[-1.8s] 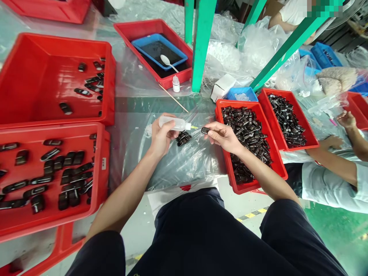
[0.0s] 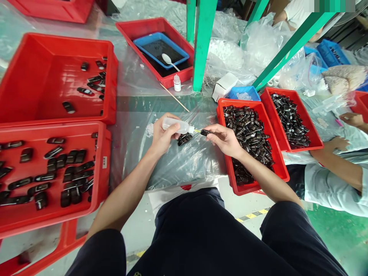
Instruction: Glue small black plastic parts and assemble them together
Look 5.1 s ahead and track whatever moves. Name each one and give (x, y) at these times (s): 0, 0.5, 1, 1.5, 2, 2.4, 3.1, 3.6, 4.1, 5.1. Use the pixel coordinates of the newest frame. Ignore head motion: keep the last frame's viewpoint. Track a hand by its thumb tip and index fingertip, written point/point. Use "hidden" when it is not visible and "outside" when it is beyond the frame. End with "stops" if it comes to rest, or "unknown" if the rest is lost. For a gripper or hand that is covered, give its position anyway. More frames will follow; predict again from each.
clear glue bottle with yellow tip: (177, 126) (178, 124) (178, 125) (177, 125) (178, 126) (177, 126) (154, 110) (149, 108) (154, 110) (157, 111)
small black plastic part: (205, 133) (206, 129) (206, 129) (206, 130) (207, 130) (206, 130) (188, 135) (184, 139) stops
left hand: (182, 123)/(179, 124) (182, 123)/(179, 122) (183, 123)/(179, 123) (182, 123)/(179, 124) (182, 123)/(180, 124) (182, 123)/(180, 124) (144, 99)/(155, 107) (138, 96)/(150, 105) (145, 98)/(156, 108) (148, 101)/(160, 108)
right hand: (206, 136)/(202, 132) (209, 133)/(202, 127) (207, 134)/(205, 127) (207, 135)/(205, 127) (207, 135)/(205, 128) (206, 134)/(205, 128) (189, 138)/(186, 134) (220, 117)/(218, 113) (241, 125)/(241, 121) (202, 137)/(204, 132)

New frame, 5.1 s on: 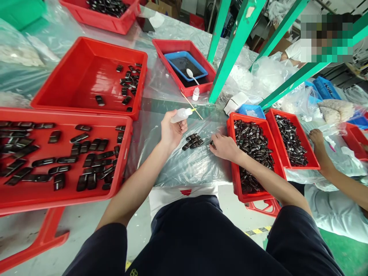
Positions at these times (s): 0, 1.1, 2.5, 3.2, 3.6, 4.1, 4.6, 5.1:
clear glue bottle with yellow tip: (182, 115) (196, 127) (196, 129) stops
small black plastic part: (211, 143) (221, 135) (220, 139) stops
left hand: (177, 106)/(184, 113) (197, 122)/(195, 125) (201, 129)/(197, 128) stops
right hand: (212, 144)/(213, 140) (224, 137)/(220, 136) (223, 142)/(217, 139) (223, 143)/(217, 139) (223, 143)/(216, 139) (227, 137)/(215, 141) (224, 141)/(217, 135) (225, 142)/(217, 136)

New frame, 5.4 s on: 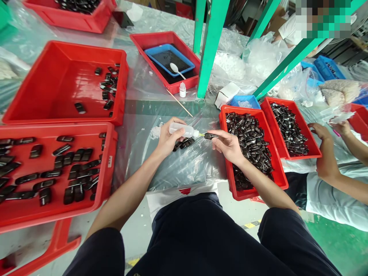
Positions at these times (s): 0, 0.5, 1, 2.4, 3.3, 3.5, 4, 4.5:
clear glue bottle with yellow tip: (183, 130) (183, 130) (165, 115) (164, 116) (167, 117) (168, 117) (167, 117) (180, 125)
small black plastic part: (209, 136) (209, 135) (191, 134) hidden hidden hidden hidden hidden
left hand: (187, 129)/(185, 128) (186, 128)/(184, 127) (161, 112)/(164, 113) (156, 106)/(167, 114) (160, 108)/(170, 115) (161, 108)/(171, 116) (161, 109)/(170, 116) (179, 121)/(180, 123)
right hand: (212, 139)/(205, 133) (210, 138)/(206, 132) (190, 136)/(190, 133) (235, 130)/(237, 132) (204, 141)/(204, 142) (201, 143)/(206, 146) (204, 142)/(205, 141) (206, 140)/(204, 138)

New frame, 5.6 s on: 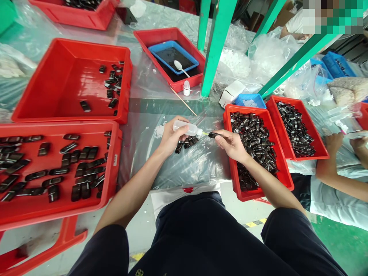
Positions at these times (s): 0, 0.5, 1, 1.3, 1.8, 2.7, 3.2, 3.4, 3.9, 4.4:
clear glue bottle with yellow tip: (187, 128) (188, 129) (188, 129) (188, 129) (188, 128) (189, 128) (189, 129) (188, 129) (188, 128) (182, 123)
left hand: (190, 126)/(188, 127) (191, 126)/(189, 127) (191, 127)/(189, 128) (192, 126)/(189, 128) (193, 126)/(189, 128) (194, 127)/(189, 127) (193, 127)/(189, 127) (193, 127)/(189, 127) (192, 126)/(189, 126) (178, 120)/(178, 120)
right hand: (215, 137)/(209, 137) (216, 138)/(208, 139) (216, 137)/(208, 138) (216, 137)/(208, 137) (217, 136)/(208, 137) (216, 137)/(210, 129) stops

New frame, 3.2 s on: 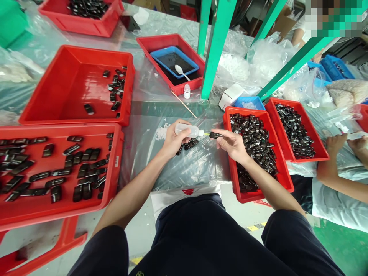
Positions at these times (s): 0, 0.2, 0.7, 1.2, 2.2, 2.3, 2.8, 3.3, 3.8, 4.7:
clear glue bottle with yellow tip: (189, 130) (188, 130) (188, 130) (182, 125) (170, 117) (169, 116) (170, 117) (172, 119) stops
small black plastic part: (214, 135) (214, 135) (214, 135) (212, 134) (186, 146) (186, 146) (186, 152) stops
left hand: (193, 129)/(189, 129) (193, 129)/(189, 129) (192, 128)/(189, 128) (178, 122)/(179, 122) (163, 111)/(168, 115) (164, 111)/(169, 115) (164, 110)/(169, 117) (168, 115)/(172, 118) (173, 117)/(176, 119) (170, 114)/(172, 118)
right hand: (216, 139)/(209, 131) (216, 139)/(209, 131) (216, 139)/(209, 131) (214, 139)/(210, 132) (189, 144)/(185, 144) (188, 145)/(184, 145) (241, 130)/(238, 128) (243, 138)/(242, 137) (212, 147)/(206, 148) (200, 149)/(206, 146)

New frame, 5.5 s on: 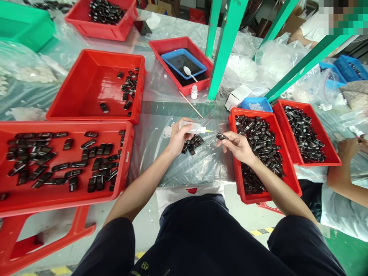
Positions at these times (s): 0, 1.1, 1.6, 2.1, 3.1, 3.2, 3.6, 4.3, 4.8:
left hand: (193, 125)/(193, 126) (199, 129)/(197, 129) stops

